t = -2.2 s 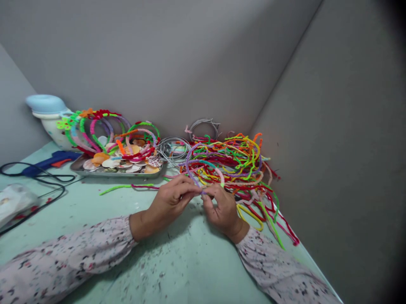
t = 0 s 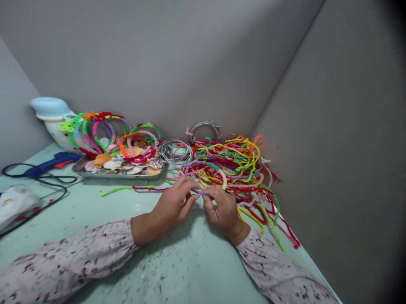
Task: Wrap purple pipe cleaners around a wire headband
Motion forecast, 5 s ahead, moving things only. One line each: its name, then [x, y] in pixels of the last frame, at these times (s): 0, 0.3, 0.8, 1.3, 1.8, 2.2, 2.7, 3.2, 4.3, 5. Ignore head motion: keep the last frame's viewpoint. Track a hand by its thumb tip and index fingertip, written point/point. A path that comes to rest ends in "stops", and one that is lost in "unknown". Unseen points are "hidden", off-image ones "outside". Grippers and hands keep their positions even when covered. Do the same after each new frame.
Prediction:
partly wrapped wire headband: [207, 164] [209, 162] [211, 163] [207, 165] [199, 169] [195, 178] [195, 181] [196, 179] [202, 172] [203, 170]
purple pipe cleaner: [192, 186] [193, 177] [191, 178] [192, 182] [180, 204] [178, 202] [178, 203] [179, 202] [180, 179] [179, 175]
left hand: [195, 195]/[200, 190] [193, 190]/[196, 185] [194, 195]/[199, 187] [193, 196]/[201, 190] [193, 198]/[202, 197] [196, 195]/[200, 195] [197, 197]/[199, 197] [197, 199]/[199, 198] [198, 197]/[195, 197] [197, 195]/[193, 198]
right hand: [206, 197]/[202, 195] [211, 193]/[208, 192] [214, 189]/[212, 187] [216, 193]/[214, 191] [213, 197]/[208, 198] [208, 199]/[204, 203] [208, 200]/[204, 204] [207, 200]/[203, 201] [205, 201]/[200, 199] [204, 202]/[199, 199]

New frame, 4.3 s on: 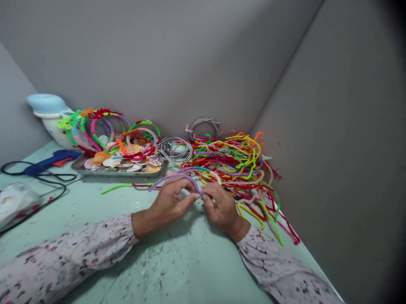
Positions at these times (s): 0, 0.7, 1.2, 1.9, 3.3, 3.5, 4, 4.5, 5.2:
purple pipe cleaner: [180, 176] [179, 172] [181, 173] [181, 174] [189, 170] [188, 172] [189, 172] [197, 185] [199, 191]
left hand: [198, 194]/[195, 193] [197, 191]/[194, 195] [198, 192]/[193, 197] [196, 191]/[193, 196] [198, 191]/[198, 190] [196, 190]/[199, 193] [197, 191]/[203, 189] stops

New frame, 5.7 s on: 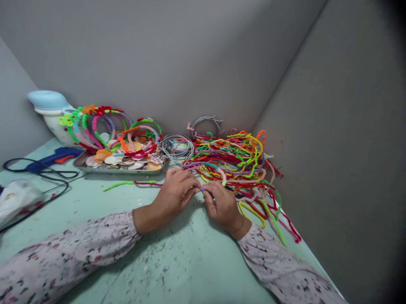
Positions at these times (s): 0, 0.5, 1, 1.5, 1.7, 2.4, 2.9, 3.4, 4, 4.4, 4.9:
partly wrapped wire headband: [208, 165] [208, 164] [208, 163] [206, 167] [206, 167] [206, 169] [207, 168] [205, 172] stops
purple pipe cleaner: [201, 189] [203, 189] [203, 188] [196, 195] [195, 197] [195, 199] [196, 199] [196, 200] [194, 208] [185, 211] [185, 176]

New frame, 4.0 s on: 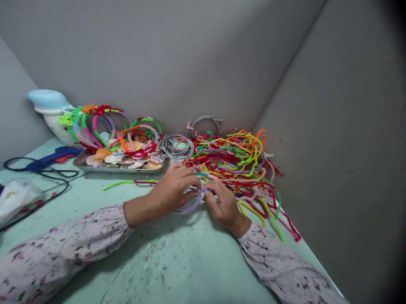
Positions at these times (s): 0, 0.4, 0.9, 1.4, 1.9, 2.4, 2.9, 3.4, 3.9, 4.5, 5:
purple pipe cleaner: [193, 207] [185, 210] [185, 175] [190, 168] [191, 168] [193, 169] [192, 170] [194, 172] [195, 177] [194, 177] [193, 174]
left hand: [201, 191]/[200, 190] [203, 193]/[199, 191] [201, 191]/[199, 190] [201, 193]/[196, 193] [202, 192]/[197, 193] [199, 186]/[196, 191] [199, 186]/[195, 192] [199, 187]/[194, 193] [200, 188]/[195, 194] [198, 185]/[194, 194] [198, 183]/[197, 191]

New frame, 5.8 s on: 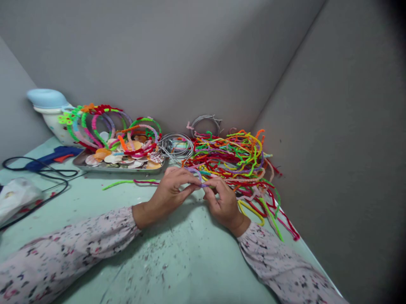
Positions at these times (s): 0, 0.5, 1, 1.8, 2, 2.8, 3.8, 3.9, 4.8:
purple pipe cleaner: [195, 171] [196, 176] [199, 186] [198, 190] [196, 193] [195, 198] stops
left hand: [199, 186]/[201, 185] [199, 187]/[201, 186] [199, 188]/[200, 188] [198, 187]/[199, 188] [198, 188]/[198, 189] [200, 188]/[199, 193] [199, 190]/[198, 196] [199, 190]/[198, 197] [199, 190]/[198, 188]

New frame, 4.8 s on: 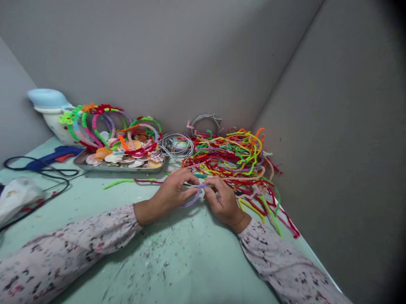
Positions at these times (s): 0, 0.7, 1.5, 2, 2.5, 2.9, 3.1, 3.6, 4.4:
purple pipe cleaner: [196, 197] [193, 201] [184, 175] [184, 174] [190, 171] [191, 172] [192, 174] [192, 174] [185, 182]
left hand: [199, 188]/[198, 187] [201, 189]/[198, 188] [202, 190]/[199, 190] [201, 188]/[200, 189] [200, 186]/[195, 192] [199, 183]/[195, 191] [199, 184]/[195, 191] [199, 184]/[193, 193] [196, 195]/[192, 203]
right hand: [206, 188]/[203, 186] [208, 189]/[203, 188] [207, 192]/[203, 190] [208, 190]/[203, 189] [206, 192]/[202, 190] [208, 191]/[201, 188] [209, 192]/[201, 188] [208, 192]/[201, 189] [202, 202]/[196, 200]

